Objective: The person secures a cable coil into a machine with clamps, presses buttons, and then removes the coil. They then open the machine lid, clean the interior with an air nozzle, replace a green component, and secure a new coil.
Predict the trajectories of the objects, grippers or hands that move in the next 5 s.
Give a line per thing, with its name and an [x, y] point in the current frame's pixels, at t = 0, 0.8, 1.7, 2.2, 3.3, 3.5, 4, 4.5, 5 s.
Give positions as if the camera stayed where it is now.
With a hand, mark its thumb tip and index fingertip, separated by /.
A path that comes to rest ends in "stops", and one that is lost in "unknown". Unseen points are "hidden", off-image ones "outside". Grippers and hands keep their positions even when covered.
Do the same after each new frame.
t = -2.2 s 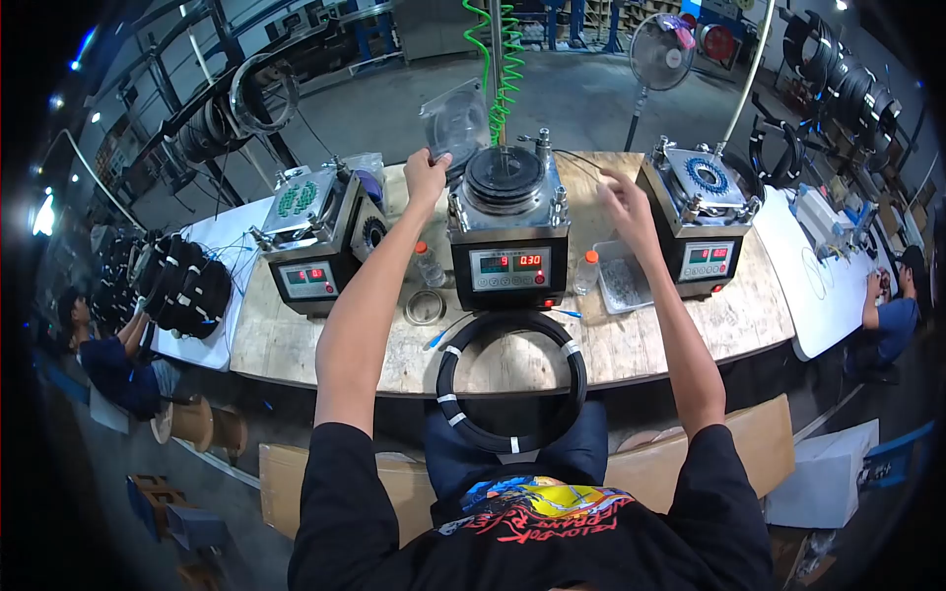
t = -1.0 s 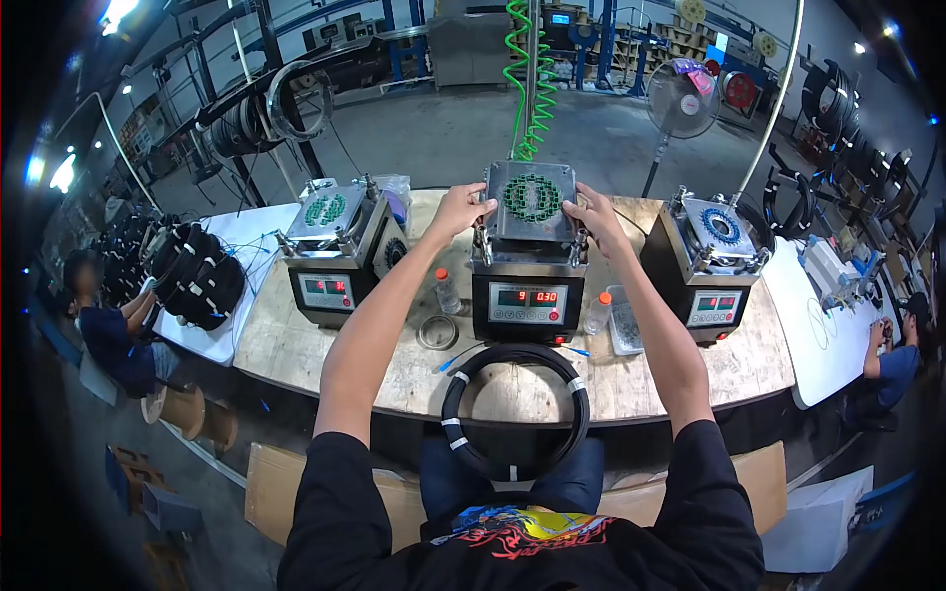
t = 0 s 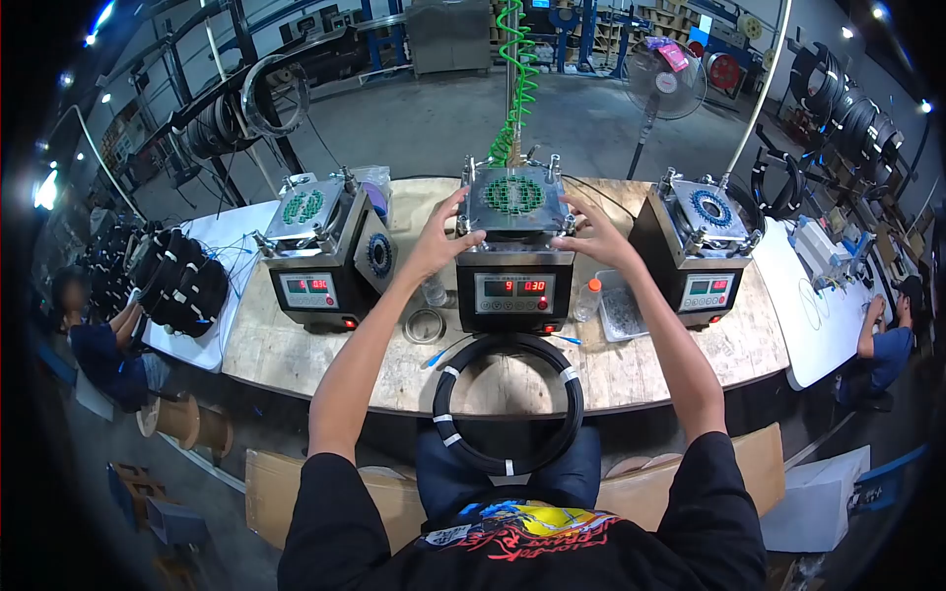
black cable coil with white tape and blue connectors: [508, 405] [508, 405] [508, 405] [509, 407] [744, 313] [750, 261] [739, 236] [734, 251] [735, 261]
left hand: [485, 236]/[467, 189] [510, 168]/[501, 151] [432, 309]/[422, 299] [453, 389]/[436, 367] [664, 226]/[669, 249] [677, 165]/[682, 189] [680, 185]/[674, 199] [679, 211]/[672, 223] [682, 212]/[674, 221]
right hand: [553, 243]/[561, 197] [525, 166]/[534, 158] [594, 280]/[594, 290] [557, 382]/[575, 357] [785, 276]/[790, 262] [786, 225]/[784, 222] [755, 213]/[756, 208] [752, 230]/[750, 225] [756, 227]/[749, 213]

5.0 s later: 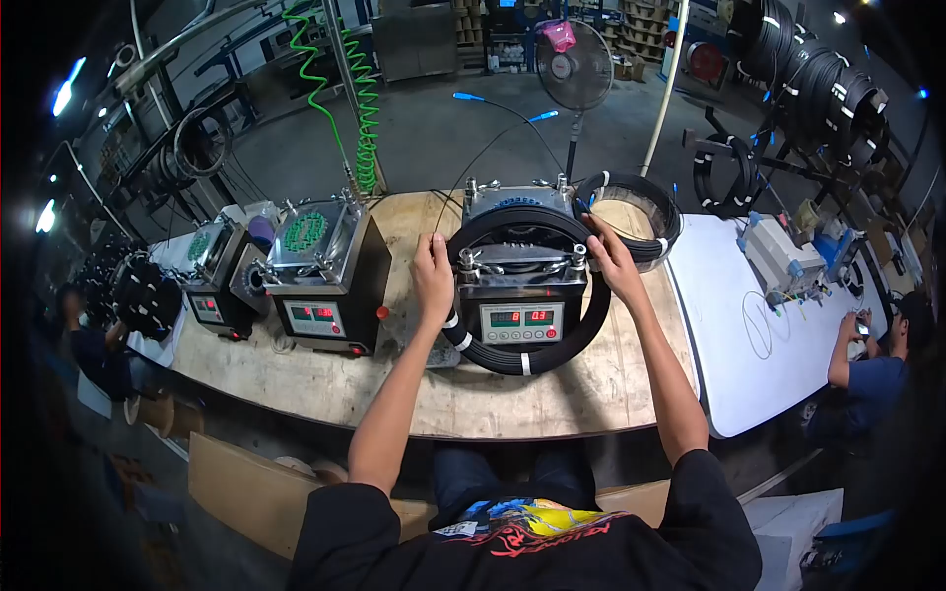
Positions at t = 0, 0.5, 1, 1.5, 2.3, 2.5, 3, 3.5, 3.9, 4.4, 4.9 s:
left hand: [437, 235]/[441, 244] [449, 222]/[453, 217] [487, 152]/[489, 124] [479, 147]/[471, 135] [501, 181]/[505, 176] [503, 189]/[505, 185] [503, 190]/[505, 187] [505, 190]/[506, 186] [505, 193]/[503, 187] [511, 197]/[510, 189] [510, 203]/[514, 184]
right hand: [589, 239]/[587, 220] [589, 236]/[585, 215] [549, 154]/[543, 127] [567, 154]/[562, 144] [533, 192]/[533, 191] [532, 194]/[535, 192] [525, 200]/[532, 193] [529, 200]/[539, 199] stops

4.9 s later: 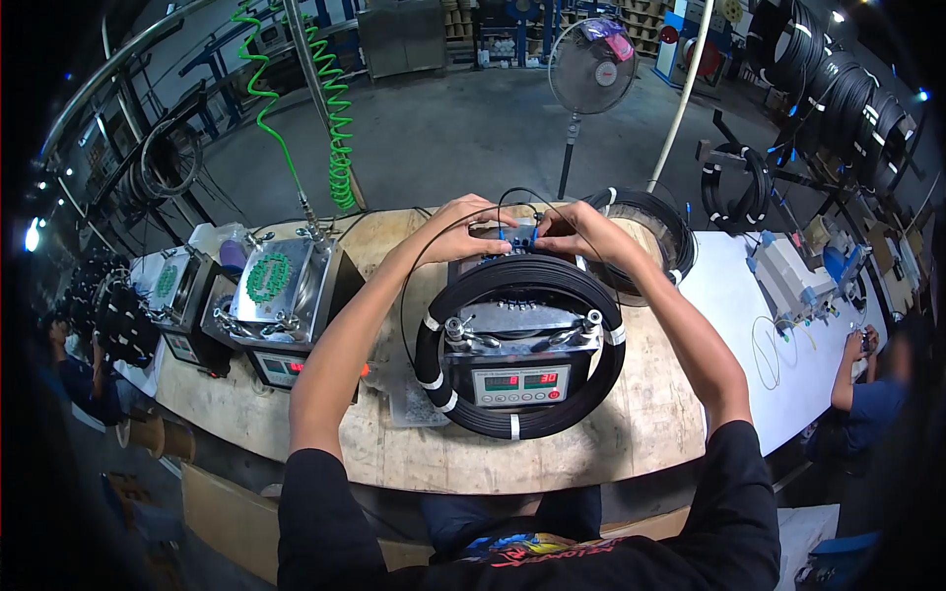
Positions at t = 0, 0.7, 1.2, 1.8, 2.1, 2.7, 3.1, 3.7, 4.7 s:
left hand: [507, 249]/[512, 222] [503, 253]/[512, 220] [501, 258]/[515, 226] [498, 239]/[511, 207] [491, 219]/[485, 216] [444, 209]/[445, 211] [446, 206]/[444, 197] [489, 364]/[479, 338] [435, 349]/[425, 345]
right hand: [540, 244]/[540, 239] [564, 196]/[566, 199] [582, 204]/[576, 194] [579, 190]/[581, 181] [612, 242]/[611, 224] [602, 300]/[603, 279] [604, 303]/[603, 281] [602, 325]/[603, 297] [590, 338]/[600, 304]

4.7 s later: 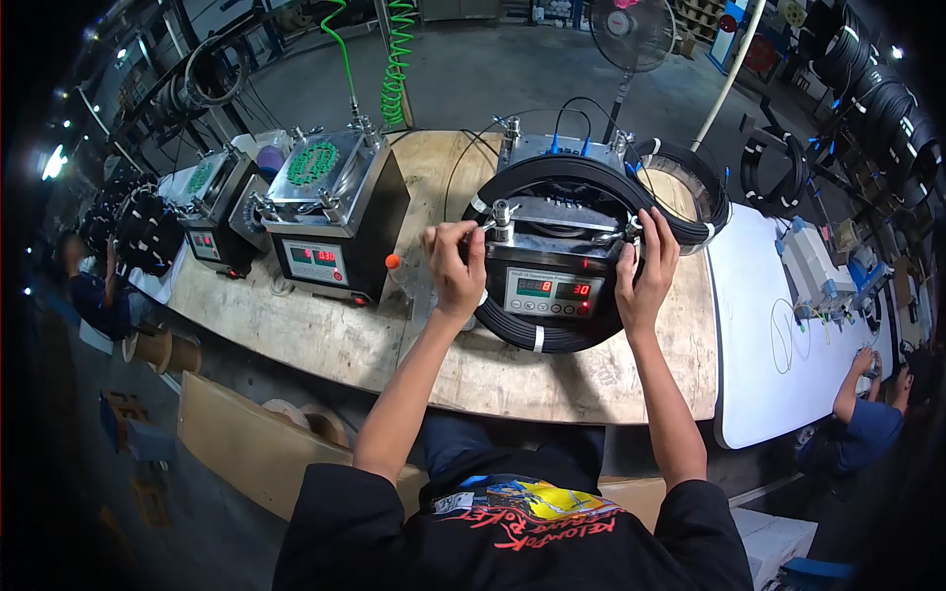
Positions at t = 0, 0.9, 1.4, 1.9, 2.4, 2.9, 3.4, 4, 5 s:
left hand: [477, 234]/[469, 226] [493, 224]/[475, 193] [491, 224]/[474, 194] [491, 226]/[473, 196] [493, 227]/[472, 195] [493, 227]/[472, 195] [475, 238]/[454, 213] [479, 233]/[467, 203] [479, 229]/[479, 224]
right hand: [630, 247]/[644, 212] [655, 256]/[668, 235] [652, 253]/[664, 236] [646, 248]/[664, 235] [581, 319]/[597, 278] [579, 317]/[596, 269] [633, 301]/[648, 282] [653, 261]/[640, 251] [653, 249]/[652, 255]

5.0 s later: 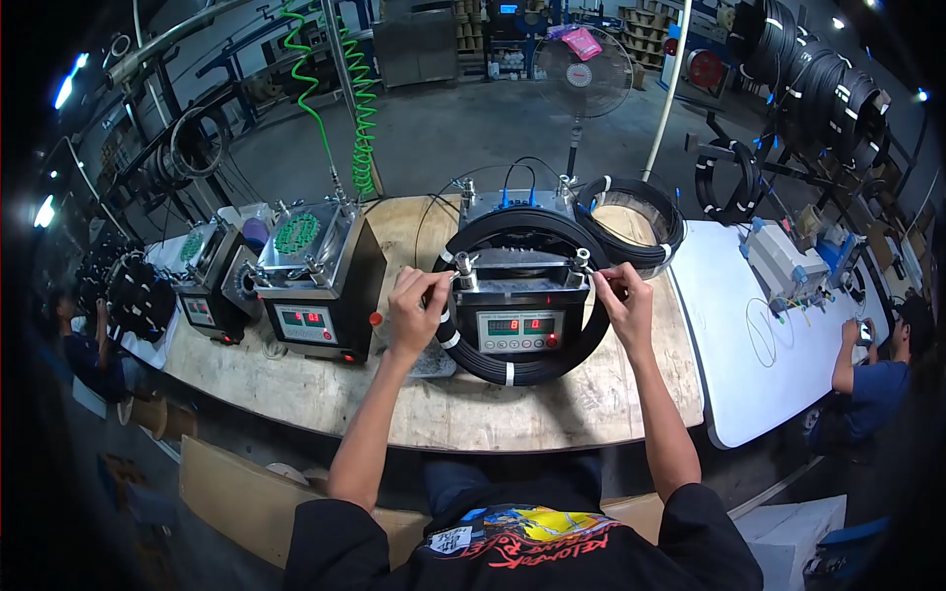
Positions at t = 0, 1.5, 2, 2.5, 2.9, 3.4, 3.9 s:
left hand: [444, 278]/[445, 275] [429, 178]/[444, 184] [471, 203]/[460, 185] [472, 208]/[456, 176] [473, 203]/[450, 172] [416, 256]/[422, 250] [422, 258]/[427, 263]
right hand: [600, 274]/[601, 279] [577, 178]/[571, 173] [568, 183]/[571, 176] [568, 185]/[571, 170] [580, 188]/[580, 175] [620, 247]/[604, 242] [620, 256]/[606, 251]

